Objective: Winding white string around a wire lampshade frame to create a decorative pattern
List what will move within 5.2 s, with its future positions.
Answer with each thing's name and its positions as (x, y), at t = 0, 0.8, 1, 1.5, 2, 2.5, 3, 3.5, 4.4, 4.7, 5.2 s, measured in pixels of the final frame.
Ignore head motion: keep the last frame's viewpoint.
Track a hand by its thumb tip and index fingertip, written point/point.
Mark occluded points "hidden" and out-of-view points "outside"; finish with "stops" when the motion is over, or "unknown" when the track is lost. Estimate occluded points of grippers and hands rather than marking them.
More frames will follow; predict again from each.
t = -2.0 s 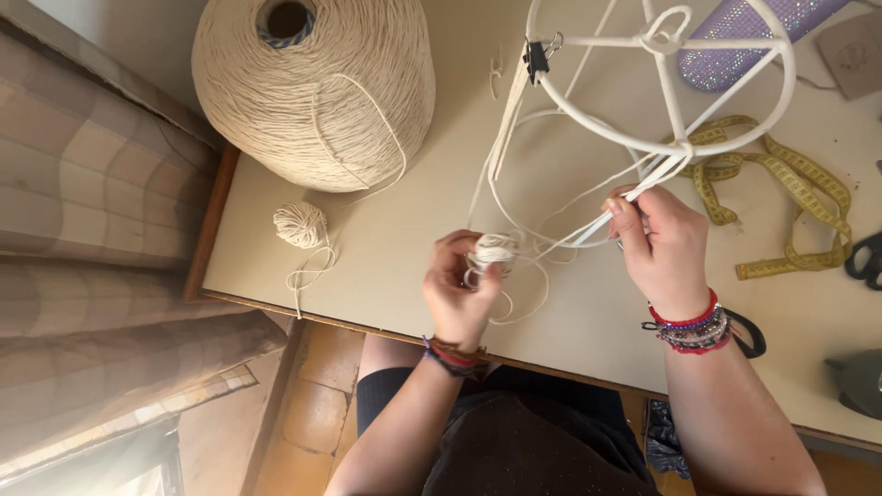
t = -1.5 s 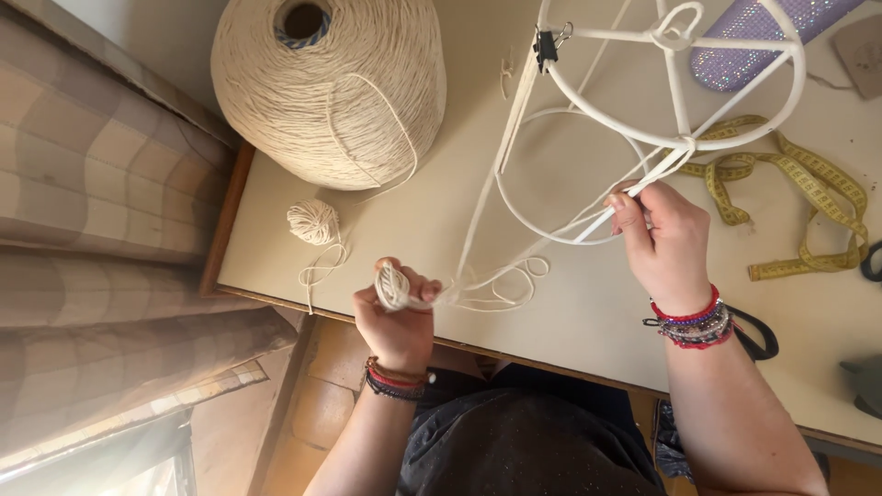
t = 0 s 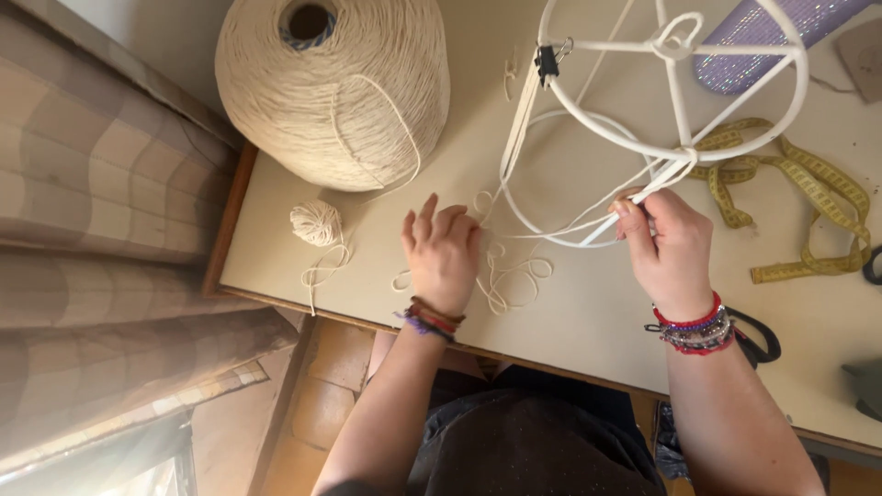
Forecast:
white wire lampshade frame: (641, 105) (648, 104) (645, 106) (643, 107) (640, 115) (637, 120) stops
small ball of white string: hidden (458, 260) (458, 260) (458, 260) (458, 260) (464, 290) (411, 281) (462, 372) (515, 409) (365, 313) (421, 319)
left hand: (479, 231)/(472, 228) (363, 236)/(372, 236) (434, 264)/(424, 261) (373, 242)/(387, 249) (469, 281)/(459, 246) (456, 312)/(466, 281) (391, 270)/(407, 249) (452, 328)/(485, 327) (514, 377)/(553, 372) (333, 292)/(383, 267) (439, 279)/(448, 278)
right hand: (623, 200)/(623, 223) (636, 200)/(628, 214) (637, 200)/(627, 214) (637, 203)/(626, 213) (623, 212)/(616, 224) (609, 228)/(618, 230) (511, 305)/(506, 267) (599, 307)/(545, 270) (525, 354)/(507, 317) (569, 299)/(566, 289) (597, 292)/(591, 288)

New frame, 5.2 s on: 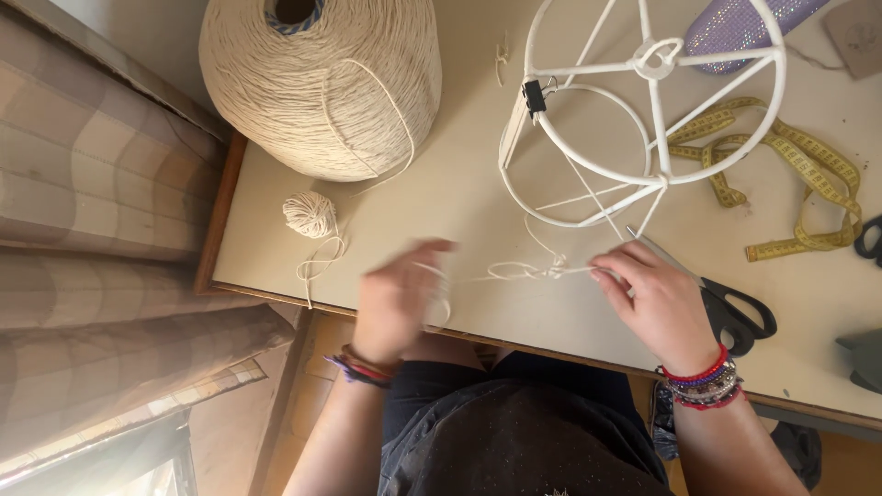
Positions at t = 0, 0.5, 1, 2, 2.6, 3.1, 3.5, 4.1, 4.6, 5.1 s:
small ball of white string: (429, 298) (491, 313) (471, 261) hidden (492, 294) (489, 281) (490, 284) (407, 278) (439, 306) (457, 279)
left hand: (439, 265)/(448, 264) (486, 286)/(525, 261) (496, 248)/(495, 238) (525, 268)/(528, 265) (526, 281)/(526, 283) (518, 271)/(515, 274) (518, 274)/(518, 275) (413, 267)/(426, 234) (447, 285)/(456, 303) (485, 261)/(487, 255)
right hand: (597, 273)/(591, 269) (595, 260)/(577, 272) (583, 295)/(591, 316) (583, 269)/(583, 296) (541, 277)/(535, 267) (583, 266)/(581, 246) (578, 290)/(580, 291) (621, 263)/(625, 268) (488, 312)/(491, 270) (550, 263)/(544, 262)

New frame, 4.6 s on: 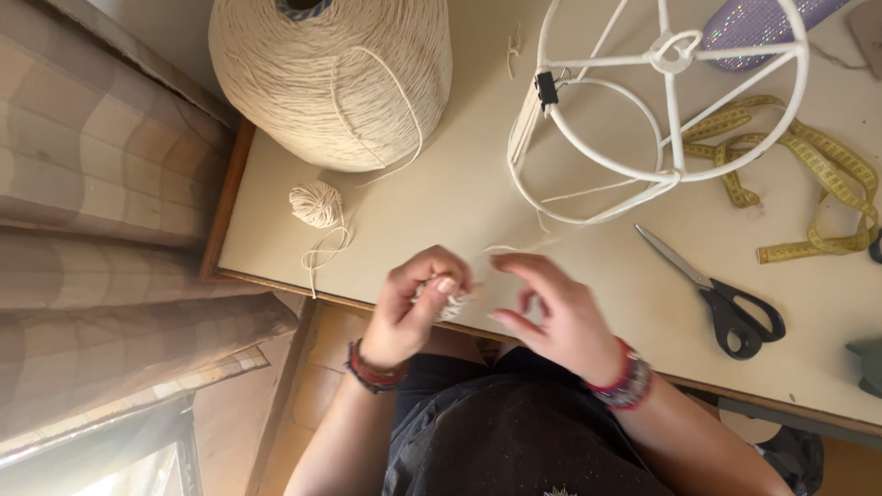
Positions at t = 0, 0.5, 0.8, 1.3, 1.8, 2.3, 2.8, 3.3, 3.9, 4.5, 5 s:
small ball of white string: (444, 299) (463, 272) (493, 277) (504, 280) (468, 266) (500, 288) (453, 260) (445, 275) (399, 266) (427, 279) (445, 288)
left hand: (452, 278)/(462, 296) (492, 255)/(494, 249) (528, 268)/(520, 239) (536, 270)/(540, 268) (491, 250)/(497, 249) (527, 272)/(532, 275) (473, 249)/(480, 247) (473, 264)/(476, 261) (427, 252)/(427, 254) (462, 272)/(461, 257) (439, 253)/(446, 250)
right hand: (493, 307)/(497, 264) (557, 259)/(551, 258) (580, 249)/(566, 253) (566, 281)/(553, 290) (615, 235)/(617, 209) (541, 275)/(544, 272) (581, 280)/(587, 282) (549, 259)/(542, 257) (627, 262)/(625, 260) (485, 275)/(478, 253) (519, 253)/(519, 254)

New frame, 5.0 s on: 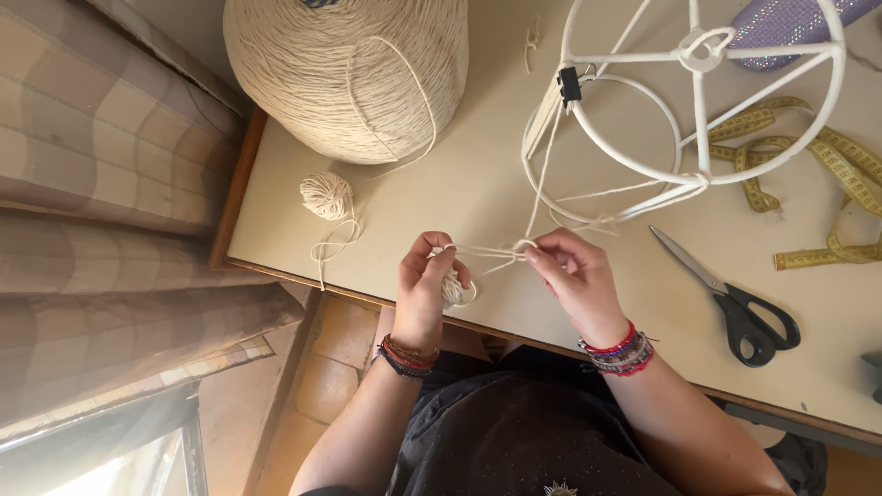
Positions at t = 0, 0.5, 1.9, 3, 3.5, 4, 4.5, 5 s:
small ball of white string: (453, 285) (489, 300) (435, 274) (444, 295) (502, 307) (509, 298) (495, 302) (461, 259)
left hand: (449, 250)/(455, 247) (523, 290)/(527, 267) (437, 235)/(441, 214) (453, 261)/(468, 248) (538, 288)/(548, 275) (535, 279)/(539, 275) (523, 286)/(529, 284) (495, 241)/(490, 220)
right hand: (530, 252)/(529, 253) (537, 269)/(533, 273) (613, 268)/(595, 283) (493, 260)/(495, 256) (556, 264)/(557, 262) (580, 261)/(587, 238) (538, 278)/(542, 239) (564, 252)/(581, 229)

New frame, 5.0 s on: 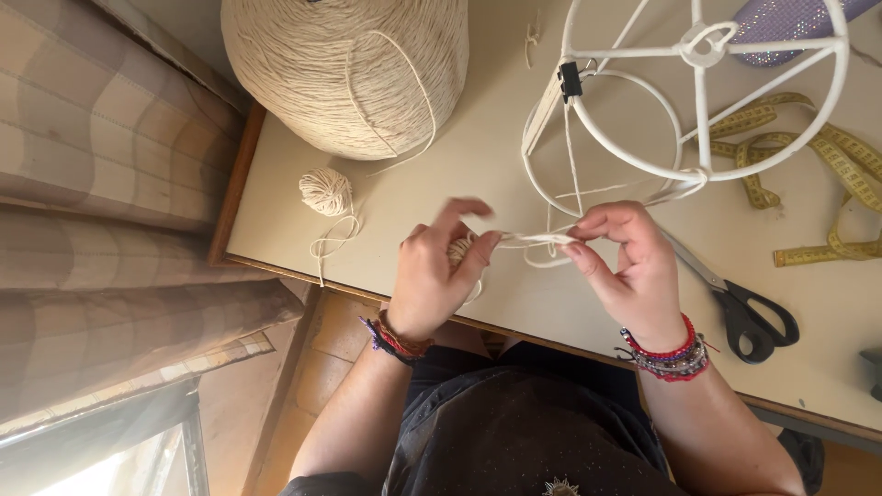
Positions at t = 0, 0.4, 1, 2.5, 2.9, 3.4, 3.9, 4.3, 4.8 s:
small ball of white string: (462, 254) (508, 298) (545, 223) (663, 266) (606, 304) (628, 301) (639, 280) (596, 295) (557, 332)
left hand: (495, 236)/(490, 215) (514, 284)/(549, 246) (549, 248)/(518, 186) (452, 262)/(437, 261) (528, 281)/(520, 279) (468, 257)/(468, 258) (459, 255)/(451, 256) (505, 278)/(494, 277) (540, 296)/(536, 297)
right hand: (564, 246)/(582, 224) (561, 246)/(578, 228) (553, 238)/(554, 199) (658, 268)/(649, 253) (601, 314)/(570, 253) (624, 303)/(606, 259) (628, 282)/(633, 265) (571, 299)/(577, 295) (529, 332)/(530, 316)

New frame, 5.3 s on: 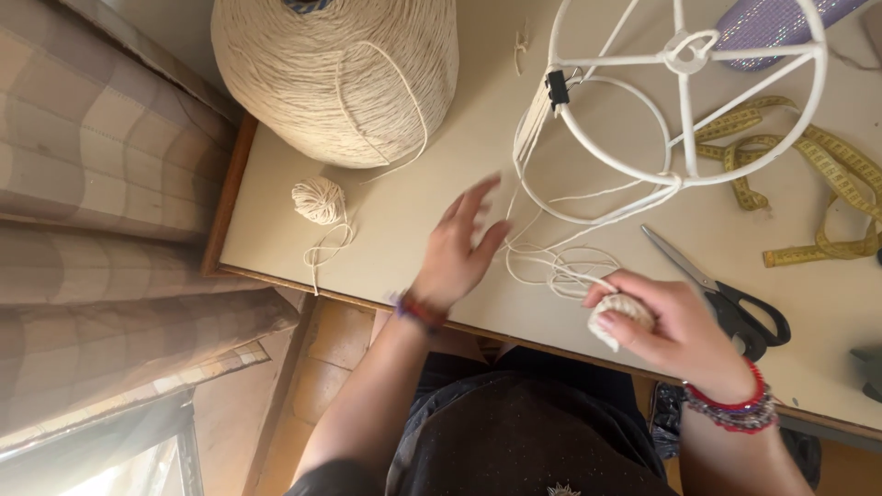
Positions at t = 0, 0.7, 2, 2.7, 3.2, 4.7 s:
small ball of white string: (620, 318) (559, 257) (521, 321) (520, 369) (521, 350) hidden
left hand: (505, 225)/(497, 178) (577, 325)/(566, 199) (559, 279)/(591, 297) (571, 350)/(567, 390) (556, 308)/(543, 328) (503, 265)/(488, 210)
right hand: (602, 317)/(588, 311) (574, 282)/(558, 249) (539, 344)/(545, 357) (594, 339)/(538, 298) (583, 297)/(542, 269) (576, 299)/(571, 315)

